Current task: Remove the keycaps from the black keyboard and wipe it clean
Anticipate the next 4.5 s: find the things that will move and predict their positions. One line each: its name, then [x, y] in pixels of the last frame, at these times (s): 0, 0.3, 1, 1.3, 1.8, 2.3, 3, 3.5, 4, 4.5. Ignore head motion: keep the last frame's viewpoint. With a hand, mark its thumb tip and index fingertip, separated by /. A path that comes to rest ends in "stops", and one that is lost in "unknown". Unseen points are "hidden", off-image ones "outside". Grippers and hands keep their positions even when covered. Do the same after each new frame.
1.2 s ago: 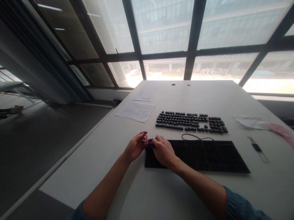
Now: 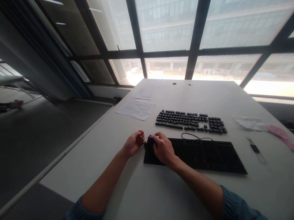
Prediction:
purple cloth: [151, 141] [151, 139] [152, 139] [146, 154] [150, 150] [157, 147] [158, 149] [158, 149] [162, 147] [164, 145]
left hand: [143, 134]/[142, 134] [146, 135]/[146, 135] [146, 167]/[150, 134] [147, 166]/[149, 133] [147, 166]/[149, 133] [146, 165]/[148, 132] [147, 164]/[148, 131] stops
right hand: [155, 143]/[151, 140] [156, 143]/[150, 141] [154, 145]/[149, 143] [149, 156]/[146, 159] [150, 155]/[144, 157] [152, 154]/[150, 153] [149, 158]/[146, 157] [151, 156]/[149, 155] [154, 152]/[152, 151] [156, 146]/[153, 143]

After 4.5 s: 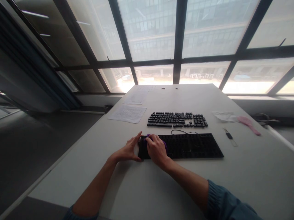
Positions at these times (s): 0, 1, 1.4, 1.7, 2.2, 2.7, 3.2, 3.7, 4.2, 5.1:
purple cloth: [155, 142] [151, 142] [155, 142] [154, 142] [156, 140] [154, 140] [156, 139] [156, 140] [172, 135] [167, 137]
right hand: [148, 143]/[145, 141] [145, 146]/[144, 144] [152, 141]/[150, 138] [148, 144]/[144, 141] [153, 140]/[149, 136] [150, 143]/[146, 140] [154, 140]/[150, 136] [152, 143]/[148, 141] [175, 138]/[171, 137] [170, 140]/[166, 139]

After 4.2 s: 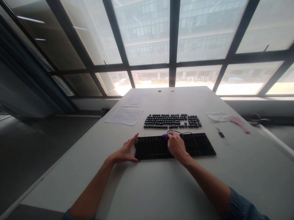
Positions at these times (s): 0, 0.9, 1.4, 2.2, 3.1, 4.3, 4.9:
purple cloth: [167, 136] [163, 138] [191, 135] [184, 137] [200, 135] [184, 148] [188, 143]
right hand: [170, 139]/[166, 138] [166, 141]/[162, 139] [194, 136]/[191, 133] [188, 142]/[183, 138] [201, 138]/[200, 134] [185, 149]/[183, 149] [188, 146]/[186, 145]

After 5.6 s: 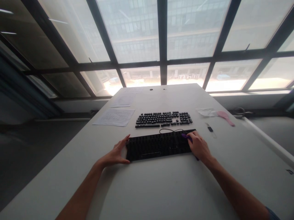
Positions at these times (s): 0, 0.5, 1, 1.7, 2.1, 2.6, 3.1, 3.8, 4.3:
purple cloth: [187, 138] [192, 136] [187, 140] [180, 138] [132, 147] [160, 144] [198, 139] [220, 134] [192, 134]
right hand: [189, 139]/[187, 138] [191, 135]/[191, 129] [184, 139]/[185, 141] [182, 140]/[178, 136] [132, 155]/[130, 148] [164, 149]/[160, 146] [199, 139]/[196, 135] [220, 129]/[218, 127] [192, 137]/[190, 135]

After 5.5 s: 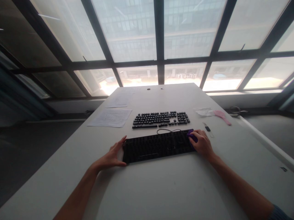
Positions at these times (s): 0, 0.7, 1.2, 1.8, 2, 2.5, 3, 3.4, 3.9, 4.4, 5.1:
purple cloth: [192, 136] [191, 135] [184, 138] [162, 147] [165, 148] [164, 148] [165, 151] [182, 142] [187, 154] [190, 146] [163, 133]
black keyboard base without keycaps: [162, 146] [162, 146] [162, 146] [162, 146] [162, 146] [162, 146] [163, 148] [164, 149] [166, 154] stops
left hand: [126, 163]/[125, 137] [126, 163]/[125, 137] [126, 163]/[125, 137] [126, 164]/[124, 136] [126, 164]/[124, 136] [127, 164]/[124, 137] [126, 165]/[125, 137] [126, 165]/[125, 137] [128, 170]/[131, 140] stops
right hand: [191, 137]/[190, 136] [191, 136]/[190, 136] [186, 141]/[184, 137] [165, 151]/[162, 150] [168, 152]/[166, 153] [164, 153]/[163, 155] [167, 154]/[165, 155] [179, 139]/[177, 139] [184, 148]/[183, 148] [187, 144]/[185, 143] [163, 131]/[160, 132]

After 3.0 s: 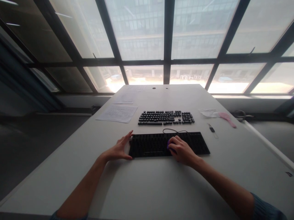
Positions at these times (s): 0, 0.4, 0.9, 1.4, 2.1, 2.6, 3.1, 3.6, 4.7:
purple cloth: [171, 146] [187, 139] [192, 151] [194, 143] [168, 130] [205, 135] [219, 147] [238, 147] [243, 139]
black keyboard base without keycaps: [168, 144] [169, 145] [171, 150] [170, 148] [171, 148] [171, 148] [171, 148] [171, 148] [173, 146]
left hand: [132, 158]/[131, 131] [132, 158]/[132, 131] [134, 162]/[137, 135] [135, 162]/[137, 135] [135, 162]/[136, 135] [135, 160]/[136, 134] [135, 160]/[136, 134] [134, 159]/[136, 134] [133, 135]/[135, 132]
right hand: [172, 150]/[170, 151] [184, 137]/[182, 137] [189, 145]/[188, 146] [191, 142]/[190, 141] [167, 128]/[164, 129] [200, 131]/[197, 131] [218, 144]/[214, 142] [237, 144]/[233, 141] [209, 135]/[207, 132]

